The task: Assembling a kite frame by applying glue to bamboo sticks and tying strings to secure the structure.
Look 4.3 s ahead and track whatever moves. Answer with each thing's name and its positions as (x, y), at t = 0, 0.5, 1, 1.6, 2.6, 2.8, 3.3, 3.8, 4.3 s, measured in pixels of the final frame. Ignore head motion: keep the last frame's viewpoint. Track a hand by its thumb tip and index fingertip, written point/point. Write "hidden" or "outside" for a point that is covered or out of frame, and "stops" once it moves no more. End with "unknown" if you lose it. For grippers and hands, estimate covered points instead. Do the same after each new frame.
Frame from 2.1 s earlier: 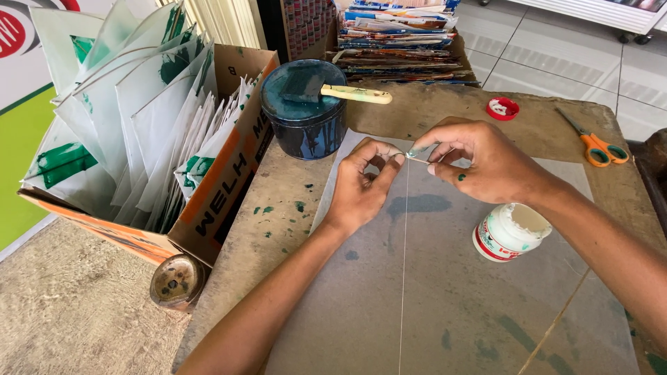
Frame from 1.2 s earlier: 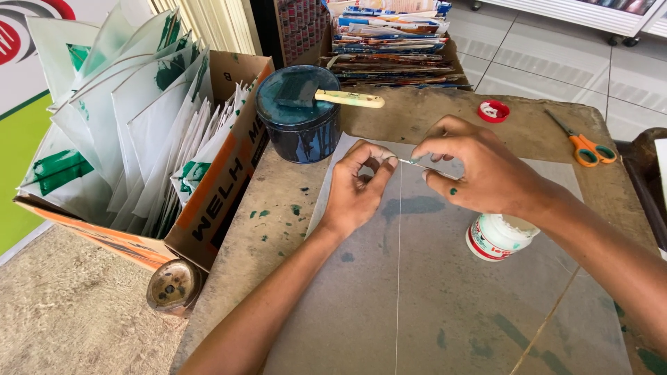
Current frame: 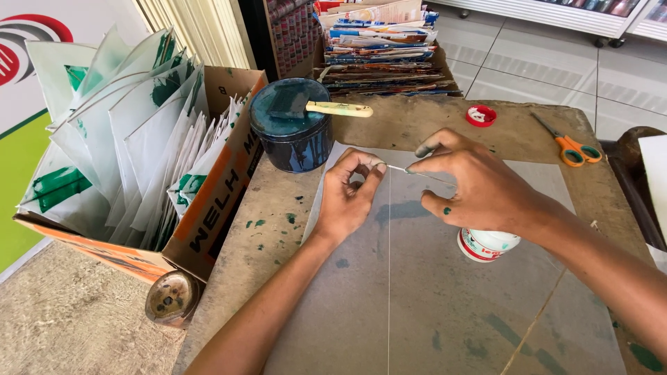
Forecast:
right hand: (428, 197)/(412, 173) (422, 194)/(405, 170) (413, 193)/(394, 167) (416, 192)/(395, 165) (422, 183)/(396, 165) (423, 181)/(398, 162) (427, 184)/(398, 159) (427, 185)/(394, 160) (429, 183)/(401, 156)

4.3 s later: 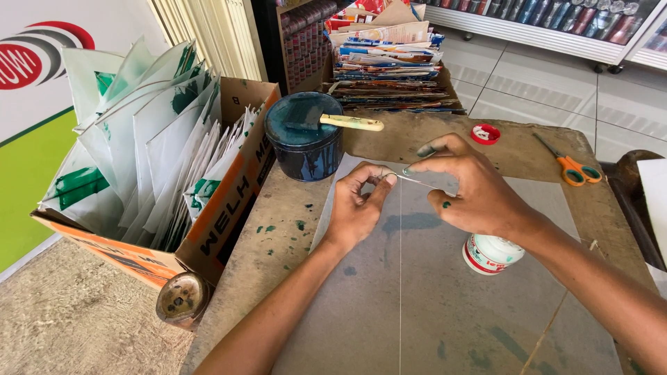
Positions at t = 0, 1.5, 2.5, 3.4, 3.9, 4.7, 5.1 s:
bamboo and string kite frame: (547, 329) (543, 330) (543, 357) (535, 355) (533, 349) (542, 348) (545, 350)
left hand: (391, 176)/(394, 176) (388, 176)/(391, 174) (454, 217)/(457, 209) (519, 254)/(521, 235) (512, 266)/(511, 244) (389, 173)/(389, 166) (389, 173)/(386, 169)
right hand: (438, 195)/(412, 169) (438, 199)/(424, 160) (446, 163)/(413, 94) (399, 180)/(363, 109) (401, 177)/(368, 105) (417, 175)/(395, 96) (417, 180)/(404, 91)

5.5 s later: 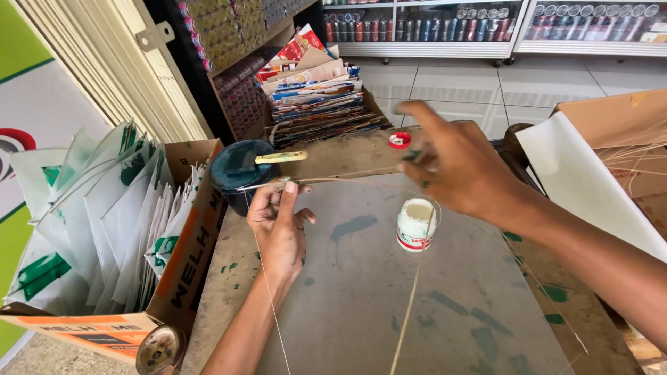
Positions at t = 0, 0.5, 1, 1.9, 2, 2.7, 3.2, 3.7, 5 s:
bamboo and string kite frame: (412, 297) (390, 290) (355, 275) (331, 260) (329, 256) (329, 241) (335, 232) (362, 240) (385, 239)
white glue jar with red label: (416, 225) (416, 225) (416, 225) (416, 225) (416, 225) (416, 225) (416, 225) (416, 225) (424, 186)
left hand: (292, 184)/(291, 184) (271, 183)/(268, 183) (230, 186)/(230, 186) (314, 154)/(322, 149) (309, 154)/(319, 149) (296, 147)/(301, 141) (295, 133)/(301, 126) (338, 158)/(338, 155) (375, 168)/(375, 169)
right hand: (407, 171)/(391, 118) (427, 186)/(427, 144) (407, 194)/(401, 132) (330, 145)/(308, 79) (323, 141)/(303, 77) (310, 145)/(298, 68) (437, 172)/(484, 128) (508, 228)/(543, 211) (419, 209)/(461, 141)

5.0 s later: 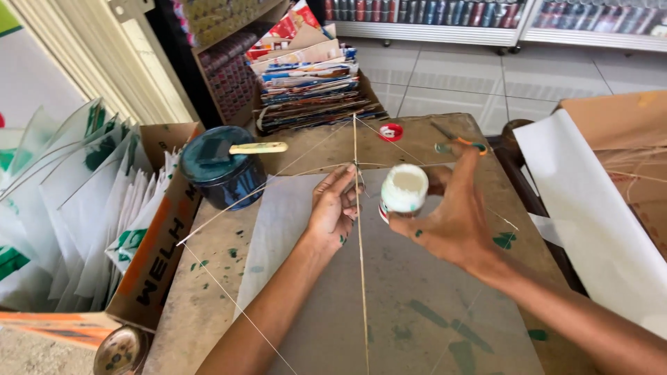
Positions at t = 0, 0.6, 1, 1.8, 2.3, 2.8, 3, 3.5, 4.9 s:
bamboo and string kite frame: (361, 245) (394, 218) (393, 220) (388, 220) (355, 202) (296, 167) (287, 170) (322, 153) (325, 159)
white glue jar with red label: (402, 194) (447, 107) (439, 111) (429, 132) stops
left hand: (354, 168)/(355, 168) (396, 140)/(392, 145) (391, 149)/(387, 155) (376, 140)/(372, 137) (296, 105)/(296, 100) (194, 48)/(200, 31) (197, 30)/(199, 16) outside outside
right hand: (394, 219)/(446, 146) (436, 119)/(493, 68) (425, 117)/(470, 72) (430, 109)/(466, 60) (375, 243)/(379, 191) (334, 268)/(361, 203) (352, 246)/(381, 197) outside (435, 197)/(444, 182)

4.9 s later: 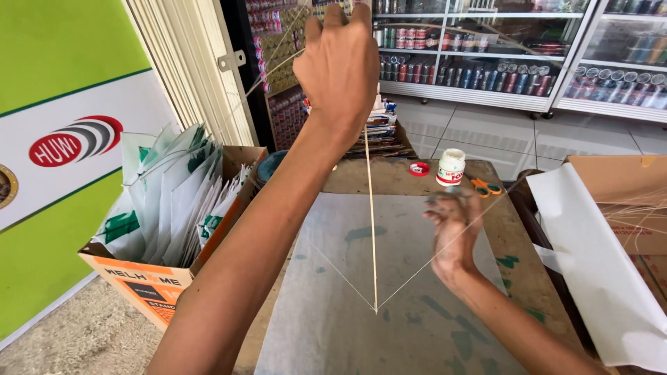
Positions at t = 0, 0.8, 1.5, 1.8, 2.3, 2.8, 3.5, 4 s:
bamboo and string kite frame: (368, 161) (377, 174) (397, 202) (399, 202) (401, 200) (399, 194) (401, 236) (401, 249)
left hand: (345, 29)/(352, 15) (361, 82)/(360, 96) (374, 120)/(372, 130) (368, 120)/(369, 130) (356, 128)/(361, 133) (355, 154)/(356, 131) (352, 185)/(362, 181) (349, 200)/(360, 196)
right hand: (443, 203)/(450, 193) (390, 238)/(400, 229) (412, 235)/(414, 224) (417, 244)/(420, 232) (429, 237)/(423, 229) (431, 237)/(424, 230) (435, 282)/(433, 256) (428, 282)/(422, 261)

